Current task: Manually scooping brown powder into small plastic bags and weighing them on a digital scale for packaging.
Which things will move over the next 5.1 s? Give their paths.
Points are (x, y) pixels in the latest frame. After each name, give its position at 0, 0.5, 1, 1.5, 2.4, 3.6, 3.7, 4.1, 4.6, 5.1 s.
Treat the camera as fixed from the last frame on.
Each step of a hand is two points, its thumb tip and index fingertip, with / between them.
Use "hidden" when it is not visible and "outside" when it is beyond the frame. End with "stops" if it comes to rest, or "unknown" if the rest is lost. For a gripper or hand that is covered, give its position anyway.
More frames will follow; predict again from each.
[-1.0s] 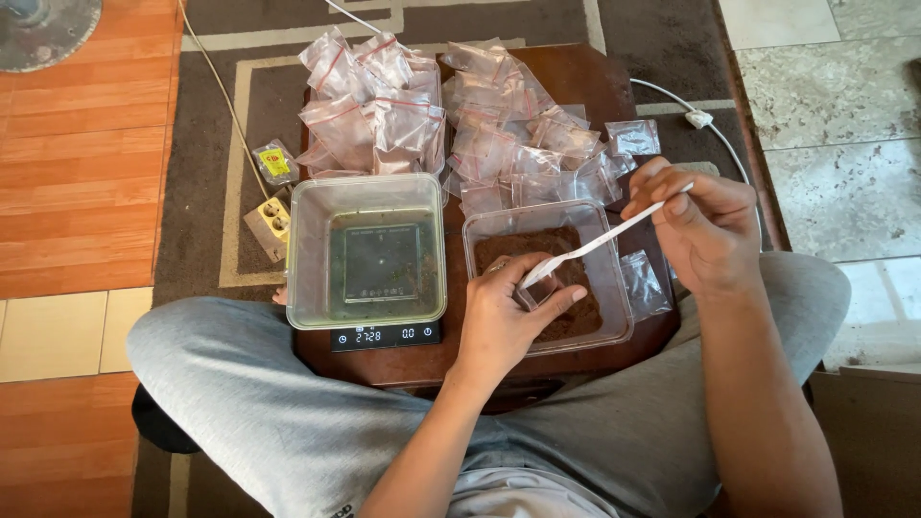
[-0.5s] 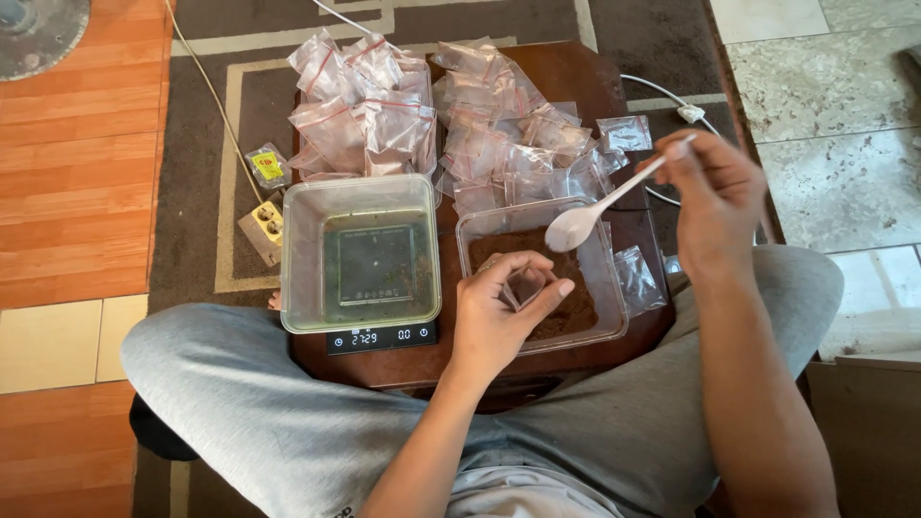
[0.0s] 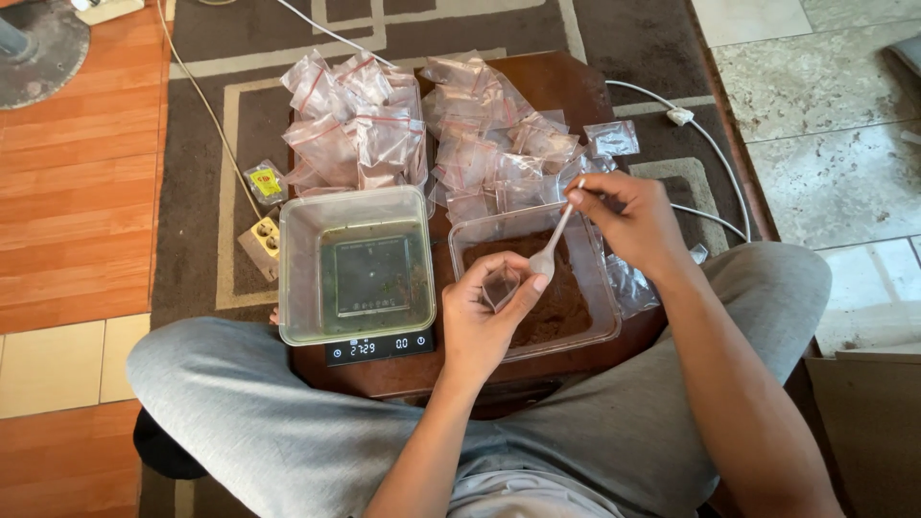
white plastic spoon: (557, 235) (548, 245) (557, 242) (616, 194) (602, 220) (549, 251) (552, 249) (597, 212) (608, 204) (579, 215)
small clear zip bag: (502, 288) (502, 291) (502, 289) (516, 292) (519, 290) (510, 291) (511, 290) (516, 291) stops
left hand: (541, 279)/(527, 266) (542, 280)/(526, 265) (545, 280)/(526, 263) (554, 286)/(540, 271) (556, 291)/(526, 239) (553, 284)/(531, 270) (552, 285)/(532, 271) (557, 285)/(535, 269) (558, 288)/(534, 246) (560, 291)/(520, 228)
right hand: (569, 194)/(568, 190) (555, 214)/(553, 208) (565, 203)/(562, 202) (671, 141)/(676, 132) (671, 173)/(662, 170) (553, 217)/(551, 208) (555, 212)/(552, 206) (626, 151)/(623, 150) (660, 147)/(656, 146) (631, 158)/(622, 151)

